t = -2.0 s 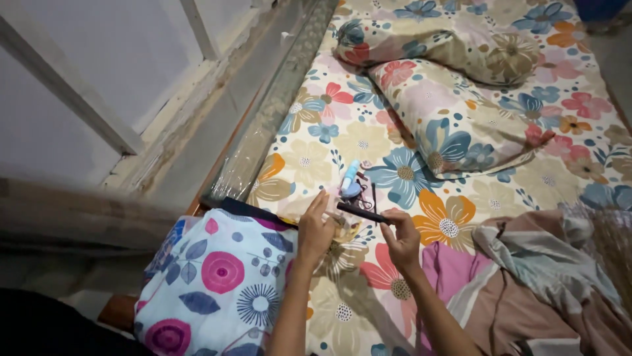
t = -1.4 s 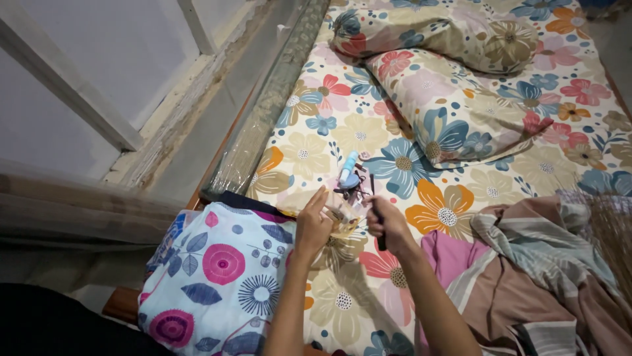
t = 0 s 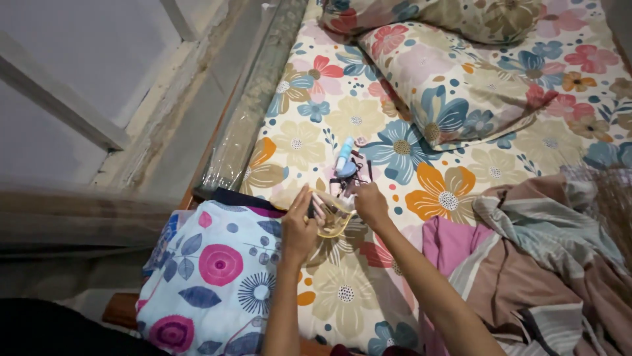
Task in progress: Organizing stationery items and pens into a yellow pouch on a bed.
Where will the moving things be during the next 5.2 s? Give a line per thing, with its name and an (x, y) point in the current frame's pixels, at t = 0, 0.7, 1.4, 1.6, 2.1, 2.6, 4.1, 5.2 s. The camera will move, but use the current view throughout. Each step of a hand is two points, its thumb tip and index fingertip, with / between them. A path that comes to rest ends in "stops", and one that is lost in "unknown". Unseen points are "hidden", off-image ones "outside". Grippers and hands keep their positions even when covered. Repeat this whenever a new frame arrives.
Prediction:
clear pouch with yellow trim: (328, 216) (327, 214) (331, 217) (291, 200) (290, 197) (327, 217) (329, 220) (292, 202)
short dark pen: hidden (352, 194) (383, 225) hidden hidden hidden hidden hidden
small tube with dark red cap: hidden hidden hidden hidden hidden hidden (404, 223) (330, 205)
left hand: (308, 219)/(309, 189) (315, 218)/(315, 189) (317, 213)/(323, 188) (316, 215)/(324, 188) (317, 217)/(326, 191) (316, 218)/(316, 187) (316, 219)/(320, 190) (316, 216)/(321, 191)
right hand: (359, 197)/(349, 193) (358, 193)/(356, 185) (368, 215)/(360, 200) (327, 220)/(322, 212) (306, 209)/(303, 204) (339, 207)/(334, 201) (397, 217)/(403, 211) (324, 218)/(322, 212)

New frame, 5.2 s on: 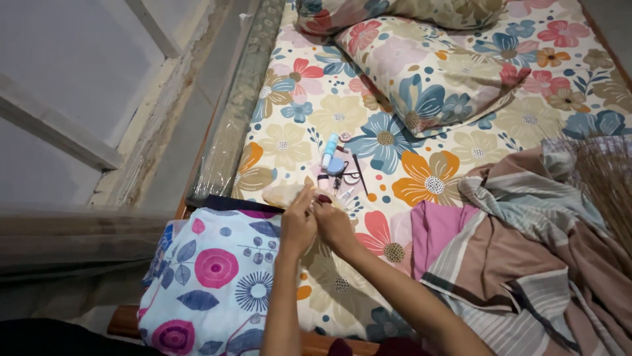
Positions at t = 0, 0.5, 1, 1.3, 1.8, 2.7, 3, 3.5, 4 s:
clear pouch with yellow trim: (284, 199) (276, 200) (302, 216) (304, 216) (307, 216) (313, 223) (311, 226) (314, 237) (334, 253)
slim black pen with clear cap: hidden hidden hidden hidden (349, 204) (360, 208) (369, 196) (395, 209) outside
left hand: (309, 211)/(313, 187) (293, 212)/(297, 186) (278, 215)/(278, 186) (280, 216)/(281, 187) (284, 215)/(284, 187) (300, 226)/(298, 200) (325, 251)/(326, 233) (333, 271)/(333, 260) outside
right hand: (317, 214)/(316, 209) (296, 215)/(297, 214) (332, 204)/(326, 199) (335, 204)/(335, 202) (350, 208)/(361, 214) (369, 218)/(372, 219) (381, 210)/(383, 207) (410, 232)/(413, 225) outside

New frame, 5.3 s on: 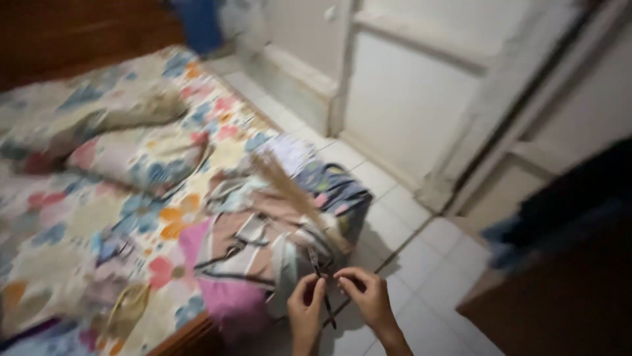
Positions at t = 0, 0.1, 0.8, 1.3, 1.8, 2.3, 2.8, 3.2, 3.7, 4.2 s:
slim black pen with clear cap: (322, 287) (355, 289) outside outside outside outside (621, 249) (428, 285) (196, 279) (32, 217)
left hand: (322, 283)/(322, 278) (354, 275)/(354, 271) outside outside outside outside (630, 280)/(616, 265) (438, 328)/(421, 306) (195, 316)/(181, 300) (35, 229)/(35, 226)
right hand: (342, 279)/(338, 276) (378, 276)/(374, 273) outside outside outside outside outside/(613, 194) (434, 222)/(425, 226) (201, 226)/(198, 229) (51, 205)/(41, 202)

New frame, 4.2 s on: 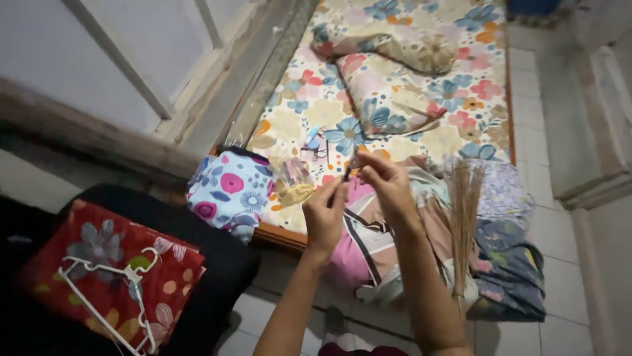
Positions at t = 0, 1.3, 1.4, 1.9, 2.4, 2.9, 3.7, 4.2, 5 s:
clear pouch with yellow trim: (293, 182) (308, 176) (308, 174) (299, 171) (294, 165) (316, 183) (319, 170) (316, 172) (313, 172)
slim black pen with clear cap: (349, 170) (318, 189) (318, 184) hidden hidden hidden hidden hidden hidden
thin black pencil: (327, 151) (327, 151) (327, 151) (327, 151) (327, 151) (327, 151) (359, 180) (374, 156) (319, 159)
left hand: (346, 185)/(346, 178) (307, 171)/(307, 165) (308, 164)/(307, 158) (318, 150)/(319, 153) (311, 148)/(314, 145) (311, 144)/(312, 142) (310, 140)/(307, 134) (303, 146)/(306, 139) (299, 147)/(300, 140)
right hand: (362, 170)/(358, 160) (319, 195)/(317, 187) (319, 188)/(316, 182) (315, 163)/(316, 160) (314, 161)/(312, 157) (322, 153)/(318, 150) (358, 183)/(362, 186) (360, 155)/(363, 153) (311, 145)/(312, 143)

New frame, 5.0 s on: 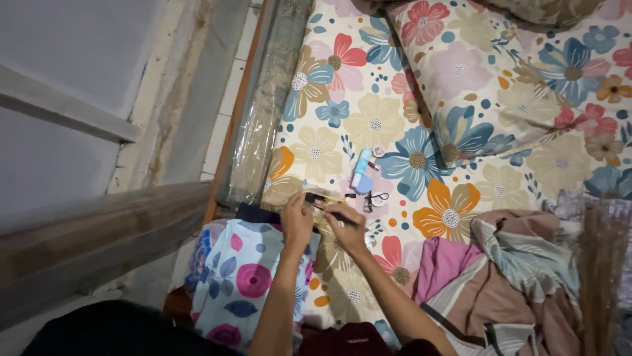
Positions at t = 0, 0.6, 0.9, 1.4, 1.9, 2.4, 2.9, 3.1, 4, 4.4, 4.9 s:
thin black pencil: (334, 213) (316, 199) hidden hidden hidden hidden hidden hidden hidden hidden hidden
light blue and white tube: (360, 168) (360, 168) (360, 168) (360, 168) (363, 164) (378, 171) (329, 214) (325, 212) (309, 203) (311, 196) (312, 188)
right hand: (325, 214)/(325, 208) (316, 197)/(315, 190) (320, 200)/(320, 193) (358, 192)/(360, 180) (347, 194)/(351, 174) (383, 177)/(386, 169) (339, 224)/(340, 214) (307, 214)/(309, 205) (362, 187)/(363, 185) (382, 174)/(381, 171) (370, 169)/(379, 171)

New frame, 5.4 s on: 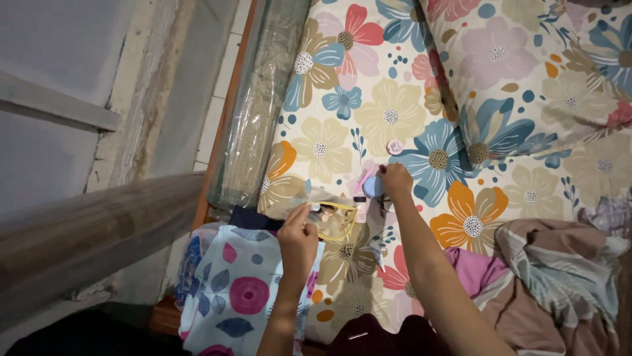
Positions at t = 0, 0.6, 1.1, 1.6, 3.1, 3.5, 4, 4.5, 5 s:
clear pouch with yellow trim: (332, 220) (327, 208) (323, 205) (329, 219) (341, 211) (342, 210) (340, 210) (329, 212) (297, 219)
small dark red lipstick tube: (382, 169) (324, 206) hidden hidden hidden hidden hidden hidden hidden
left hand: (306, 222)/(307, 205) (309, 215)/(308, 198) (307, 220)/(306, 201) (308, 216)/(305, 199) (337, 211)/(327, 190) (336, 218)/(328, 189) (335, 217)/(328, 191) (335, 219)/(323, 193) (331, 219)/(321, 196)
right hand: (379, 167)/(386, 170) (315, 220)/(317, 210) (308, 223)/(309, 216) (369, 173)/(373, 172) (357, 195)/(351, 189) (352, 189)/(348, 184) (348, 189)/(342, 184) (338, 201)/(332, 197) (327, 204)/(328, 202)

